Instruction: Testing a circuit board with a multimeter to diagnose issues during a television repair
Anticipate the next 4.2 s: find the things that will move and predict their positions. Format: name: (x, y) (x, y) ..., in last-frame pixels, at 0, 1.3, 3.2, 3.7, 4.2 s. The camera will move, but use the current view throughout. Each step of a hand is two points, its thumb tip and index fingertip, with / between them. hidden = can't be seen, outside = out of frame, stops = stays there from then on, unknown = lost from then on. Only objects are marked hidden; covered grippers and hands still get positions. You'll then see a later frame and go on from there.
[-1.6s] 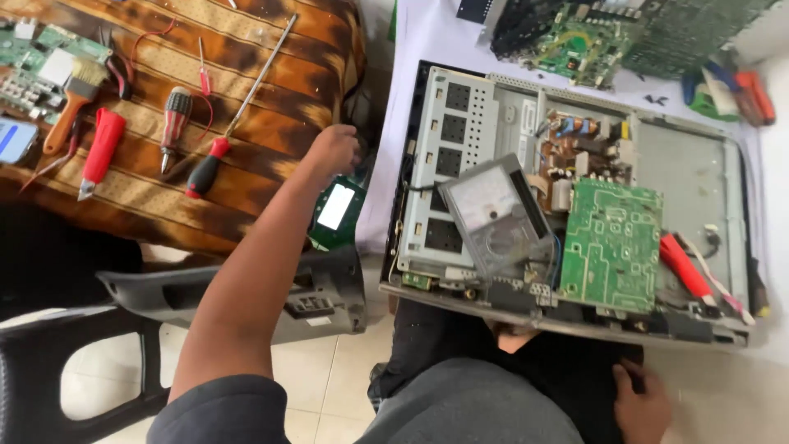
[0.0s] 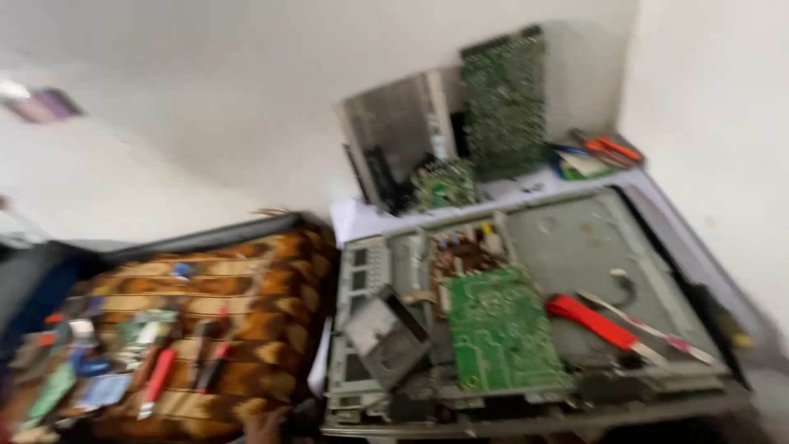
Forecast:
gray analog multimeter: (386, 338) (407, 332) stops
left hand: (279, 419)/(287, 401) (409, 378)/(378, 320) unknown

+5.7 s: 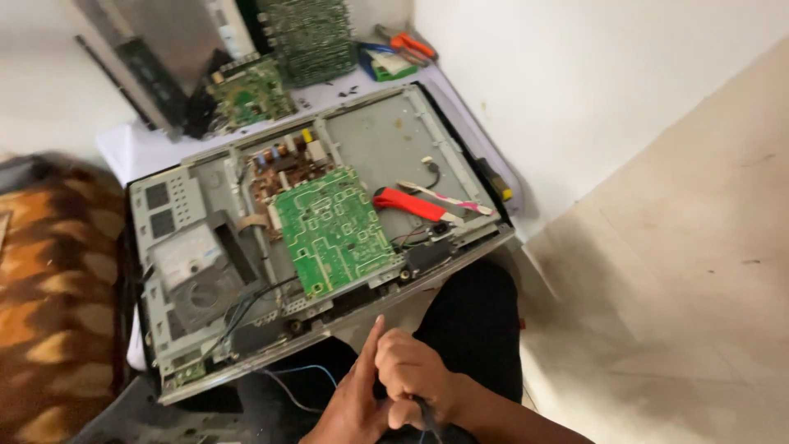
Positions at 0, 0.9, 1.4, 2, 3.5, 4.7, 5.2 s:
red test probe: hidden (250, 324) (265, 287) (272, 281) (274, 281) (276, 290) (276, 288)
black test probe: (428, 417) (450, 276) (383, 243) (385, 253) (362, 254) (353, 263) (348, 263)
left hand: (403, 392)/(381, 324) (263, 297)/(270, 284) (281, 272)/(279, 252) (291, 272)/(290, 260) (287, 277)/(288, 263) stops
right hand: (399, 420)/(403, 397) (424, 258)/(429, 256) (366, 245)/(369, 236) (365, 256)/(365, 245) (346, 260)/(344, 246) (336, 273)/(333, 260) (334, 274)/(329, 264)

